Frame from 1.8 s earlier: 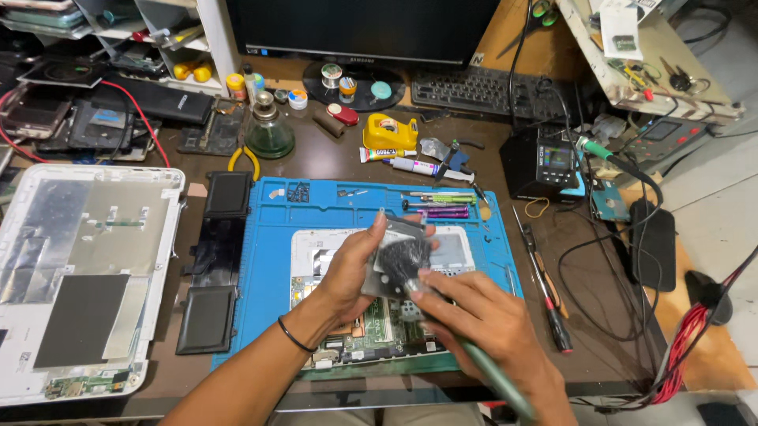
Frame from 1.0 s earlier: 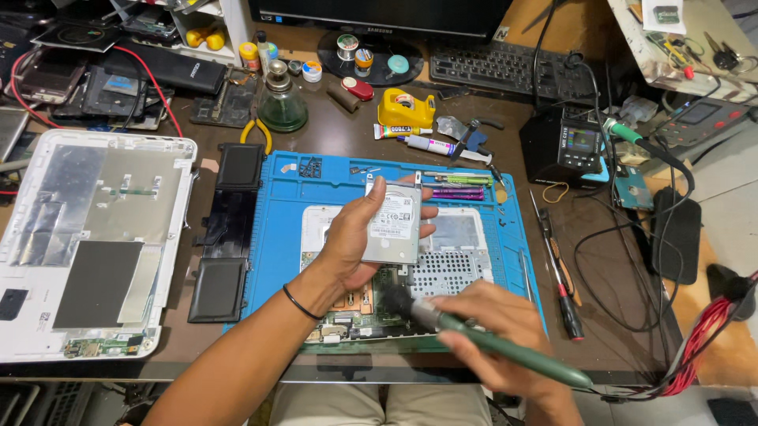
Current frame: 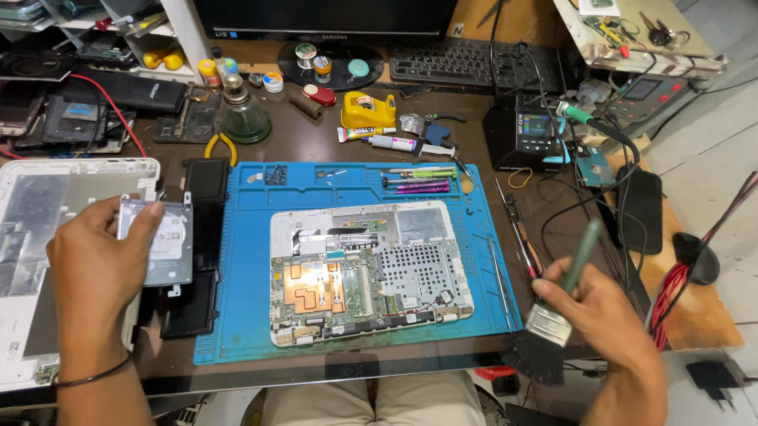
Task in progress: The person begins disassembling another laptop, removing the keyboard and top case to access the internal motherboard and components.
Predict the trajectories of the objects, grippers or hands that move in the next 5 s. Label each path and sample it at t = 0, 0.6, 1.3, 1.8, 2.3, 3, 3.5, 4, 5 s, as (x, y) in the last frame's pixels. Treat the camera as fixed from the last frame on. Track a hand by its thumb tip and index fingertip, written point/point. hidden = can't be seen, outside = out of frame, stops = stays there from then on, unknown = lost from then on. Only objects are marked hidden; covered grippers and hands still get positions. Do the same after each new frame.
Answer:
silver laptop hard drive: (159, 243) (180, 254) (187, 260) (175, 268) stops
green-handled paintbrush: (559, 304) (491, 258) (487, 256) (487, 256) (487, 256) (487, 256) (487, 256) (487, 256) (376, 191)
left hand: (157, 213)/(139, 214) (168, 237)/(140, 216) (168, 262)/(158, 232) (224, 263)/(225, 237) (286, 253)/(295, 231) (277, 219)/(293, 204) (275, 221)/(290, 205) (254, 215)/(263, 196) (223, 215)/(228, 179)
right hand: (539, 289)/(546, 292) (478, 241)/(487, 234) (397, 291)/(404, 283) (475, 293)/(482, 291) (649, 375)/(641, 352) (400, 237)/(404, 239) (463, 251)/(475, 258) (590, 332)/(582, 326) (353, 225)/(361, 187)

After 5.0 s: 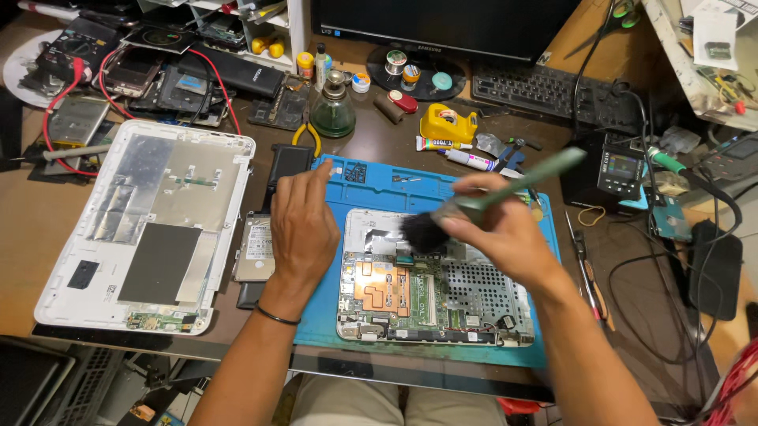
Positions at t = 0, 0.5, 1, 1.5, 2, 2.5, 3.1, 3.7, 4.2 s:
green-handled paintbrush: (471, 207) (382, 195) (409, 188) (443, 193) (498, 199) (512, 263) (548, 305) (539, 272) (587, 227)
left hand: (317, 203)/(331, 171) (298, 196)/(294, 148) (358, 222)/(361, 207) (367, 237)/(359, 215) stops
right hand: (443, 236)/(456, 201) (369, 221)/(369, 197) (399, 206)/(400, 183) (423, 216)/(425, 195) (483, 219)/(491, 198) (489, 280)/(497, 252) (538, 324)/(525, 307) (518, 289)/(523, 268) (567, 235)/(577, 217)

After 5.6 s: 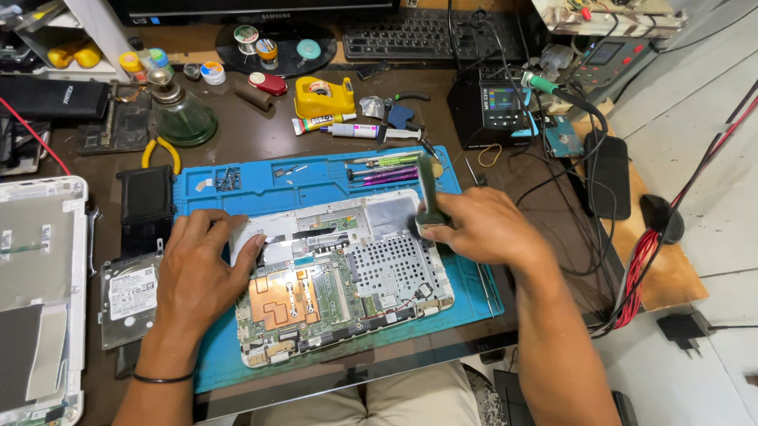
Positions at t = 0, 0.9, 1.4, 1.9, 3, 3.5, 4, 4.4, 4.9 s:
green-handled paintbrush: (430, 208) (485, 215) (471, 222) stops
silver and black precision screwdriver: (378, 172) (378, 172) (378, 172) (378, 172) (378, 172) (360, 175) (443, 179) (455, 281) (444, 287)
left hand: (259, 246)/(243, 228) (250, 243)/(243, 231) (243, 242)/(238, 228) stops
right hand: (430, 231)/(433, 217) (487, 232)/(489, 210) unknown

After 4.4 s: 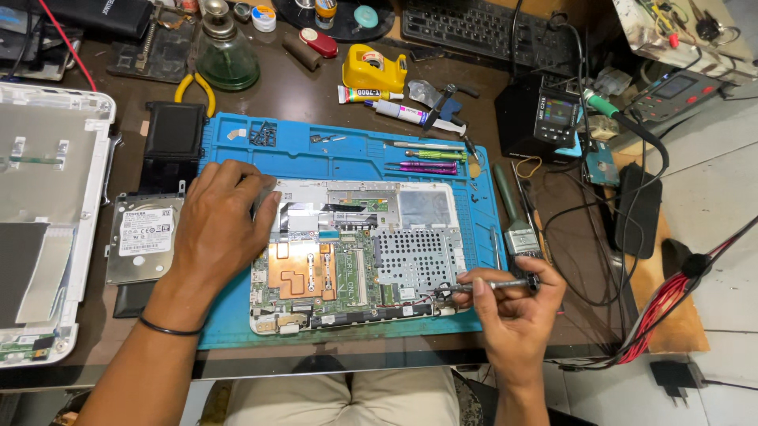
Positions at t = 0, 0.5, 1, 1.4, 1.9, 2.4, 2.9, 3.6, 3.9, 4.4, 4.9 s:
silver and black precision screwdriver: (490, 285) (478, 289) (457, 287) (441, 292) (436, 293) (445, 289) (453, 287) (452, 292) (451, 291) (470, 283) (476, 282)
left hand: (276, 203)/(271, 190) (275, 203)/(270, 189) (274, 202)/(269, 189) (277, 202)/(270, 191) (275, 200)/(273, 191) (275, 201)/(272, 190) (276, 201)/(273, 190) (276, 201)/(273, 187) (276, 200)/(273, 186) (298, 213)/(290, 190) (426, 309)/(403, 287)
right hand: (482, 291)/(517, 273) (463, 298)/(499, 282) (442, 303)/(457, 273) (432, 308)/(451, 300) (448, 306)/(468, 300) (443, 296)/(444, 273) (446, 297)/(436, 272) (446, 296)/(440, 277) (448, 295)/(436, 275) (461, 295)/(461, 261) (460, 291)/(463, 267)

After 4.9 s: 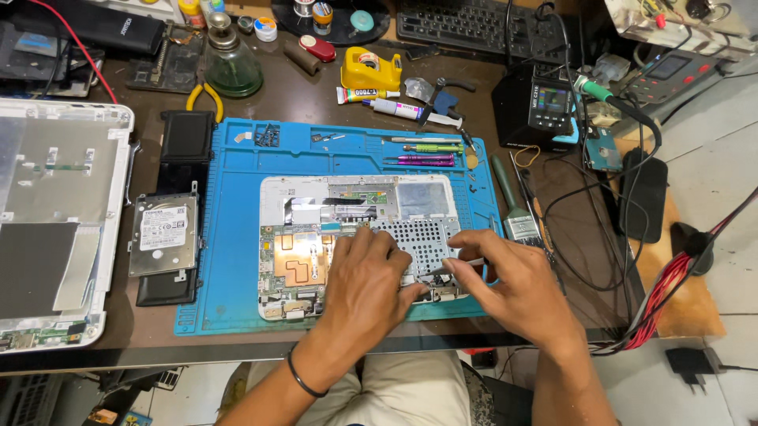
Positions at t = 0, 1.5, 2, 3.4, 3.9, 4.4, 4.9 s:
silver and black precision screwdriver: (467, 264) (501, 270) (499, 273) (486, 316) (485, 316) (490, 321) (506, 326)
small metal bracket: (423, 282) (418, 226) (361, 140) (350, 148) stops
left hand: (424, 295)/(401, 274) (409, 231)/(407, 226) (351, 146)/(357, 145) (435, 309)/(434, 293) (434, 311)/(427, 299) (436, 311)/(434, 293) (426, 309)/(426, 291)
right hand: (452, 274)/(454, 251) (507, 274)/(526, 263) (500, 278)/(520, 266) (479, 318)/(501, 300) (483, 315)/(501, 302) (483, 329)/(503, 306) (493, 326)/(479, 298)

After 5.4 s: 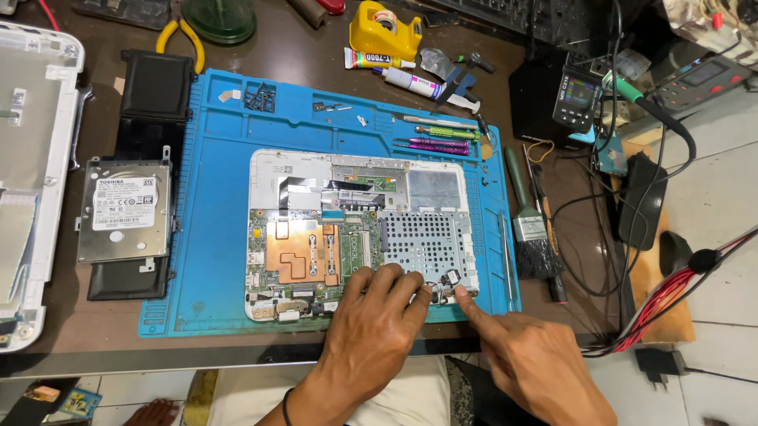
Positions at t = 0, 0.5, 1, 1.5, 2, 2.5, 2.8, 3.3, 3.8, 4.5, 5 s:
silver and black precision screwdriver: (511, 331) (503, 327) (496, 323) (504, 353) (475, 322) (509, 344) (523, 346) (508, 341) hidden hidden hidden
left hand: (420, 310)/(426, 292) (436, 313)/(434, 289) (416, 318)/(414, 286) (416, 311)/(407, 288) (420, 318)/(422, 291) (444, 352)/(447, 331) (454, 328)/(430, 332) (442, 316)/(444, 295) (446, 305)/(447, 299) (447, 307)/(451, 291) (433, 313)/(453, 300)
right hand: (495, 350)/(460, 297) (496, 351)/(462, 296) (477, 320)/(465, 294) (437, 296)/(436, 288) (436, 327)/(441, 328) (481, 350)/(460, 334) (519, 313)/(508, 303) (478, 330)/(479, 297) (459, 315)/(468, 297) (461, 311)/(468, 298) (467, 309)/(478, 318)

